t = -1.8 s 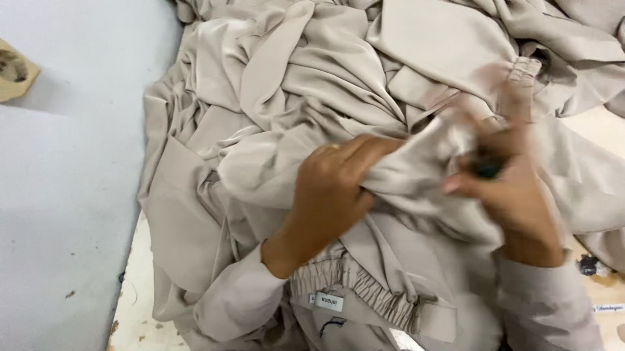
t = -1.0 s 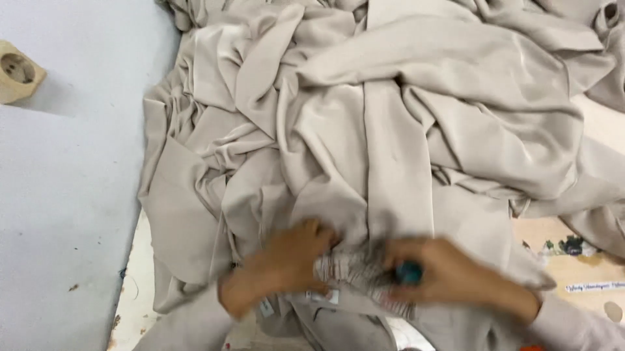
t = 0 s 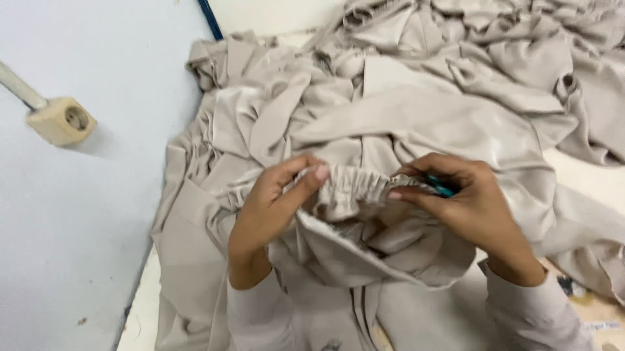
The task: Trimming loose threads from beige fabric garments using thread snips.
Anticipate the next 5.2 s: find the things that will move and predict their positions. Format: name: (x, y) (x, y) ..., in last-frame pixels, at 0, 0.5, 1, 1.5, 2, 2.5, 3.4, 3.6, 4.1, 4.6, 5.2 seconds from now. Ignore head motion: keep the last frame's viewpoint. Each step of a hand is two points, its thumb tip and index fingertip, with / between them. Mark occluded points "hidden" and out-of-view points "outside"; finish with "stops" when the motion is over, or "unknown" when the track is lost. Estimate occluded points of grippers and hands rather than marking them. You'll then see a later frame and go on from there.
black and teal thread snips: (436, 185) (436, 159) (465, 168) (430, 186) (531, 148) (419, 193) (379, 185) (376, 183) (367, 193) (381, 192) (383, 217)
beige garment with elastic waistband and label: (366, 234) (361, 188) (355, 173) (335, 175) (384, 177) (360, 178) (349, 199) (348, 198) (341, 192) (336, 190) (338, 177)
left hand: (323, 168)/(326, 187) (343, 172)/(361, 172) (330, 155)/(330, 120) (307, 186)/(297, 129) (349, 219)/(338, 179) (369, 198)/(347, 183) (357, 210)/(362, 190) (357, 207)/(361, 189) (352, 205)/(351, 189) (350, 204)/(347, 186) (342, 193)/(340, 178)
right hand: (395, 199)/(404, 179) (401, 156)/(410, 129) (442, 157)/(439, 157) (403, 194)/(398, 191) (498, 130)/(499, 135) (384, 188)/(380, 185) (374, 190)/(373, 178) (375, 185)/(373, 177) (373, 192)/(368, 181) (371, 206)/(380, 179) (369, 177)/(367, 175)

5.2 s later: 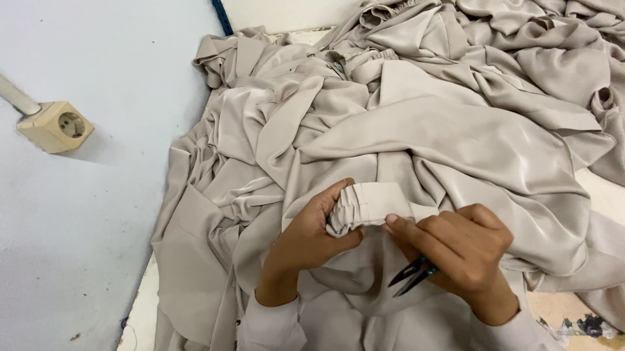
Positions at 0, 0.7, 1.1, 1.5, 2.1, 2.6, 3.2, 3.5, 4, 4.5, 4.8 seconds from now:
black and teal thread snips: (414, 274) (445, 263) (433, 250) (413, 250) (447, 225) (421, 254) (423, 291) (411, 239) (391, 230) (389, 228) (436, 235)
beige garment with elastic waistband and label: (369, 246) (361, 235) (368, 238) (369, 240) (376, 251) (373, 248) (365, 248) (358, 246) (365, 248) (363, 250) (367, 256)
left hand: (361, 231)/(361, 214) (346, 214)/(345, 190) (359, 222)/(358, 196) (365, 224)/(353, 205) (380, 235)/(354, 215) (362, 233)/(348, 217) (342, 213)/(344, 189) (344, 214)/(338, 185) (357, 217)/(342, 207) (355, 216)/(343, 207) (350, 232)/(348, 219)
right hand: (398, 222)/(395, 218) (403, 251)/(409, 262) (401, 224)/(404, 230) (408, 203)/(398, 207) (407, 228)/(415, 240) (401, 211)/(395, 210) (431, 277)/(409, 278) (400, 249)/(409, 225) (406, 220)/(399, 216) (406, 218)/(402, 222) (399, 259)/(377, 200)

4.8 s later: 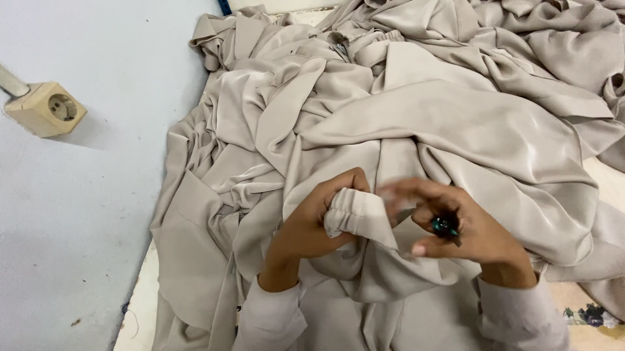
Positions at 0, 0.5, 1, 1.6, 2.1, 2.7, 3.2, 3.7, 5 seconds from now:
black and teal thread snips: (445, 227) (455, 238) (407, 244) (404, 251) (407, 246) (435, 210) (455, 230) (408, 258) (463, 250)
beige garment with elastic waistband and label: (373, 249) (376, 238) (376, 243) (377, 245) (375, 243) (376, 245) (346, 273) (341, 265) (412, 239)
left hand: (355, 223)/(353, 210) (387, 214)/(355, 198) (388, 222)/(351, 212) (389, 223)/(347, 214) (385, 217)/(346, 209) (383, 229)/(357, 207) (260, 244)/(292, 217) (273, 237)/(302, 220) (416, 240)/(420, 159)
right hand: (405, 251)/(383, 190) (408, 212)/(405, 197) (409, 210)/(413, 197) (410, 219)/(418, 205) (412, 213)/(420, 199) (429, 212)/(441, 198) (421, 256)/(426, 255) (370, 287)/(378, 266) (425, 216)/(425, 220)

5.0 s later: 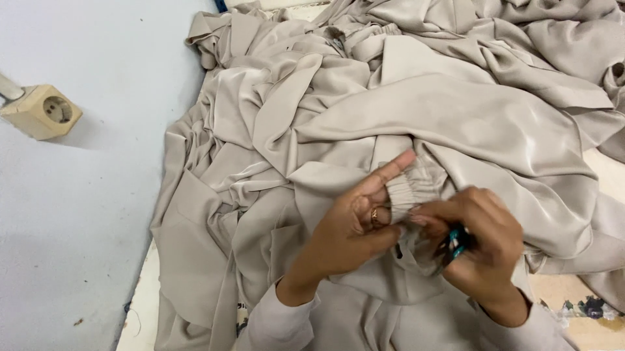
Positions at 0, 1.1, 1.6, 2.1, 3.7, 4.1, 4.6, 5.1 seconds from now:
black and teal thread snips: (455, 244) (423, 203) (425, 208) (525, 240) (587, 206) (461, 259) (458, 293) (432, 211)
beige garment with elastic waistband and label: (405, 234) (396, 217) (398, 219) (402, 222) (372, 225) (397, 235) (396, 234) (400, 229)
left hand: (409, 234)/(412, 154) (397, 208)/(358, 132) (397, 217)/(364, 133) (395, 222)/(379, 130) (370, 197)/(341, 123) (405, 225)/(406, 157) (401, 210)/(394, 203) (397, 208)/(382, 210)
right hand: (418, 210)/(418, 214) (417, 205)/(428, 196) (424, 204)/(431, 202) (500, 208)/(470, 222) (501, 166)/(521, 184) (463, 192)/(424, 205) (436, 237)/(435, 229) (433, 205)/(436, 189)

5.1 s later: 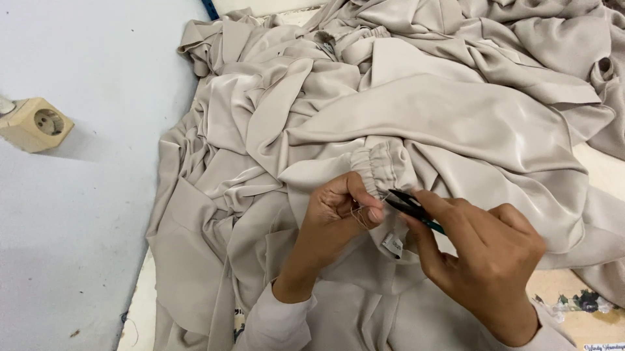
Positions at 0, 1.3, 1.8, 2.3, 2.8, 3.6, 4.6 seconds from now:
black and teal thread snips: (416, 211) (425, 222) (466, 225) (420, 210) (420, 207) (418, 212) (435, 208)
beige garment with elastic waistband and label: (386, 229) (355, 208) (372, 214) (371, 210) (371, 210) (370, 209) (378, 211)
left hand: (382, 209)/(368, 211) (358, 201)/(308, 140) (374, 213)/(330, 145) (371, 210)/(326, 139) (369, 210)/(325, 139) (367, 212)/(323, 139) (380, 219)/(338, 147)
right hand: (417, 204)/(419, 189) (396, 219)/(410, 199) (421, 205)/(440, 188) (402, 206)/(416, 201) (407, 200)/(419, 194) (403, 208)/(415, 201) (415, 203)/(428, 191)

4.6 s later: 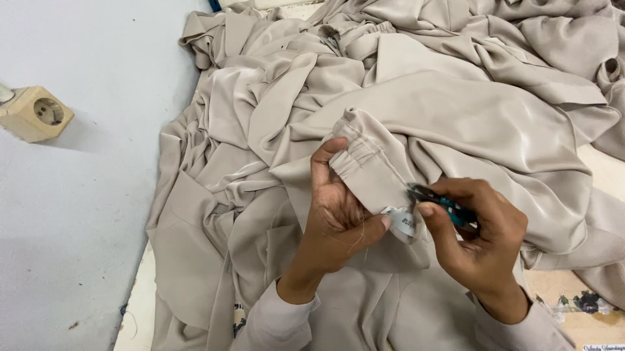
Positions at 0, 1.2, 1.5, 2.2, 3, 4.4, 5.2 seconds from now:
black and teal thread snips: (444, 207) (392, 206) (389, 204) (396, 215) (403, 226) (464, 250) (404, 222)
beige garment with elastic waistband and label: (386, 210) (367, 201) (367, 202) (373, 204) (366, 203) (386, 218) (380, 223)
left hand: (388, 217)/(346, 143) (359, 190)/(319, 139) (359, 188)/(320, 138) (357, 184)/(317, 137) (346, 170)/(316, 141) (375, 203)/(363, 127) (371, 224)/(378, 144)
right hand: (424, 202)/(436, 190) (395, 203)/(407, 199) (400, 202)/(405, 201) (394, 224)/(384, 226) (432, 201)/(412, 196) (426, 237)/(428, 225) (417, 202)/(399, 202)

